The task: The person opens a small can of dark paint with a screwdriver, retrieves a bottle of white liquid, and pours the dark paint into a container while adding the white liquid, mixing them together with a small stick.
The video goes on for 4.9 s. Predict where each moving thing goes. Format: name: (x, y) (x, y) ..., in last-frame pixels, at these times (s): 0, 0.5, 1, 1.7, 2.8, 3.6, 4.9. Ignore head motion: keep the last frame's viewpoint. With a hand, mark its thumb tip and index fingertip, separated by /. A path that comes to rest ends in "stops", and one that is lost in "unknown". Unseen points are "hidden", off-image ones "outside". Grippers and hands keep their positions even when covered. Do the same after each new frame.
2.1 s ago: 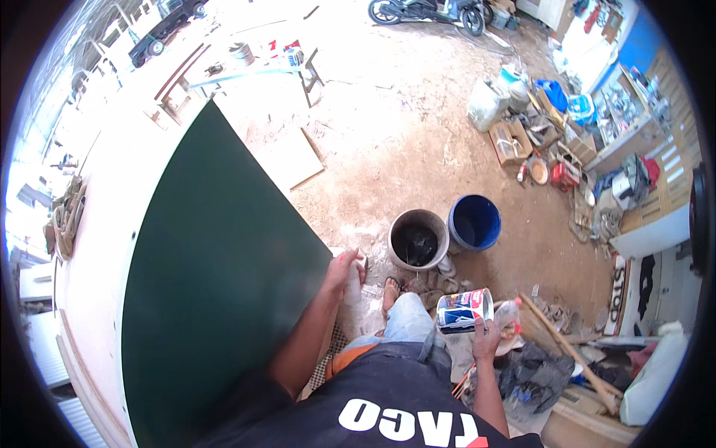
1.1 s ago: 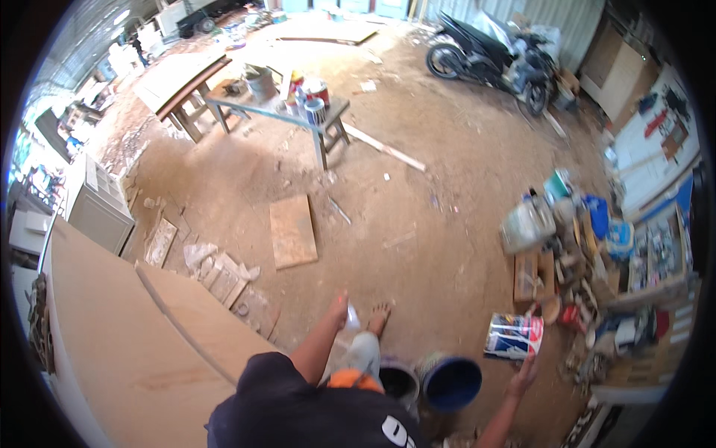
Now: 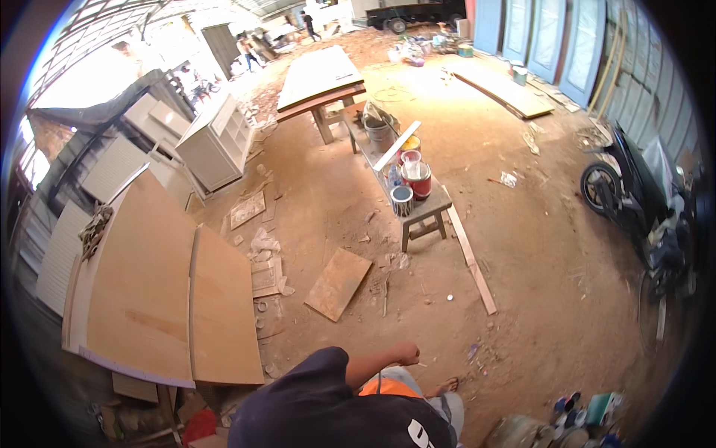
open paint can with red, white and blue label: hidden (563, 361) (572, 392) (608, 377) (584, 374) (543, 408) (543, 408)
white plastic bottle with red cap: hidden hidden hidden (660, 280) (636, 355) (578, 391) (578, 401)
left hand: (415, 359)/(413, 359) (455, 318)/(448, 316) (552, 272)/(545, 276) (654, 295)/(651, 297) (628, 359)/(627, 358) (577, 402)/(572, 397) (575, 414)/(567, 415)
right hand: (521, 398)/(523, 401) (568, 365)/(563, 373) (580, 383)/(574, 388) (621, 363)/(609, 367) (594, 362)/(587, 361) (559, 399)/(555, 403) (585, 402)/(570, 407)

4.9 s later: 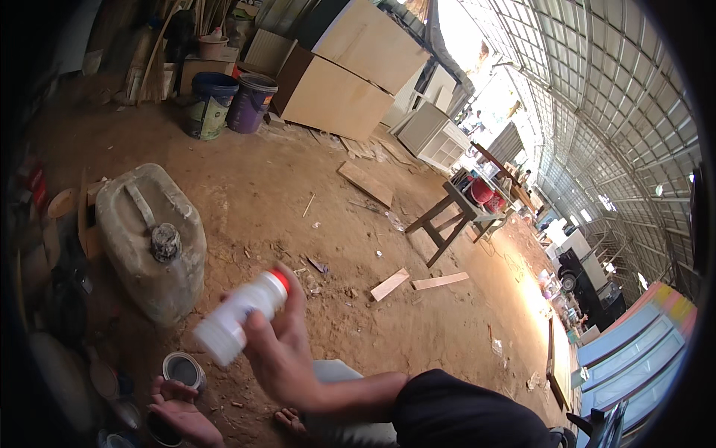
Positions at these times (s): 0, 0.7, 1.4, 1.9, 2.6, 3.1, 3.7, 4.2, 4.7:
white plastic bottle with red cap: (242, 317) (236, 388) outside (226, 425) outside outside (237, 412) (218, 360) (222, 335)
left hand: (151, 408)/(161, 380) (154, 404)/(169, 384) (227, 381)/(237, 374) (212, 382)/(225, 377) (187, 382)/(199, 378) (186, 384)/(200, 379) (182, 418)/(218, 382) (244, 432)/(186, 386) (332, 435)/(309, 412)
right hand: (220, 344)/(231, 288) outside/(187, 444) outside outside/(223, 437) outside/(204, 447) outside/(209, 410) unknown

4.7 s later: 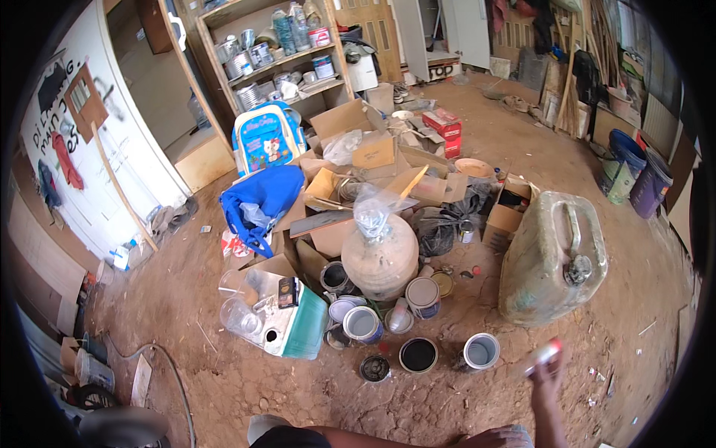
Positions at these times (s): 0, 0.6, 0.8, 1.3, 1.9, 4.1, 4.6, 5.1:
white plastic bottle with red cap: (541, 357) (615, 381) (650, 372) (633, 373) (594, 392) (563, 377) (557, 395) (575, 380)
right hand: (595, 339)/(603, 331) (640, 373)/(648, 359) (616, 385)/(629, 361) (587, 391)/(612, 361) (580, 390)/(591, 366) (543, 415)/(585, 361) (606, 361)/(640, 337) (611, 376)/(617, 349)

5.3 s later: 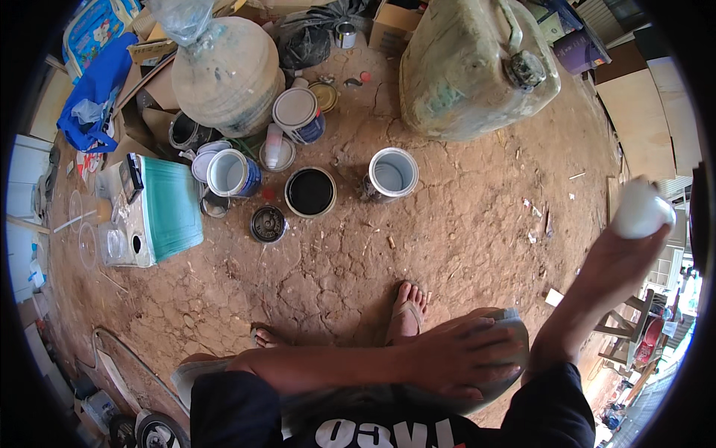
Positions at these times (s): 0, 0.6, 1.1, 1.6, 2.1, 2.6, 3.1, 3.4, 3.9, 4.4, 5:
white plastic bottle with red cap: (642, 211) (510, 229) (485, 199) (514, 221) (414, 243) (428, 251) (428, 251) (428, 251) hidden hidden hidden
left hand: (480, 395)/(514, 366) (478, 392)/(512, 361) (473, 394)/(506, 362) (462, 395)/(493, 370) (427, 387)/(454, 360) (455, 422)/(462, 386) outside outside outside outside/(561, 446) outside
right hand: (628, 226)/(625, 187) (561, 228)/(564, 185) (497, 181)/(490, 169) (479, 226)/(491, 217) (389, 250)/(398, 227) (462, 362)/(457, 354) outside outside outside outside unknown

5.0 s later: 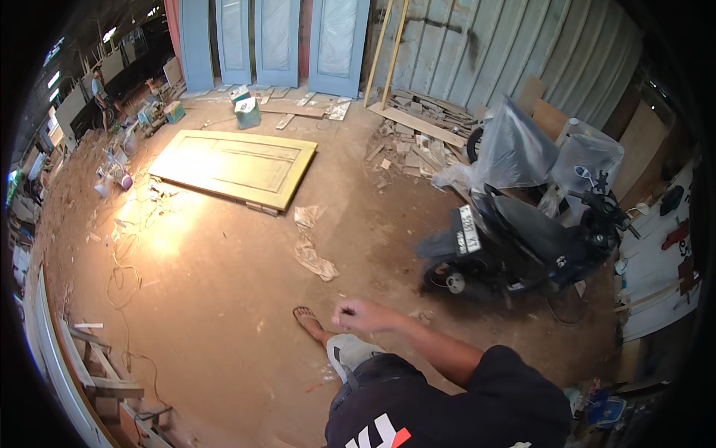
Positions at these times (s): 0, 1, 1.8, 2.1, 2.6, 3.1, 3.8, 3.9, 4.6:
left hand: (317, 422)/(317, 422) (194, 349)/(201, 350) (119, 286)/(123, 291) (116, 283)/(120, 287) (79, 260)/(82, 263) (71, 243)/(73, 247) (67, 236)/(69, 239) (62, 220)/(64, 222) (71, 208)/(71, 209)
right hand: (345, 327)/(346, 327) (206, 254)/(212, 255) (64, 129)/(57, 117) (61, 139)/(55, 129) (48, 153)/(43, 148) (50, 153)/(47, 150) (44, 152)/(44, 151) (50, 152)/(48, 151) (99, 160)/(102, 156)

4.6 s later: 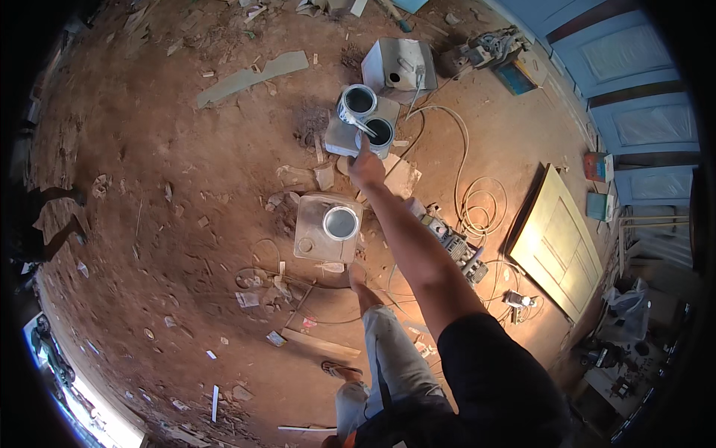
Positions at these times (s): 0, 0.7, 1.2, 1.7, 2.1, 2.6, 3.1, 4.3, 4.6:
long paint-coated stirring stick: (360, 124) (444, 152) (489, 399) outside outside outside (537, 445) (547, 437) (533, 436)
left hand: (355, 411)/(354, 411) (324, 405)/(324, 410) (311, 360)/(311, 350) outside outside outside (545, 445)/(542, 446) (564, 412)/(562, 413) (551, 410)/(550, 405)
right hand: (350, 157)/(364, 138) (486, 157)/(478, 153) (517, 431)/(518, 426) outside outside outside outside (548, 439)/(548, 440) (538, 437)/(535, 437)

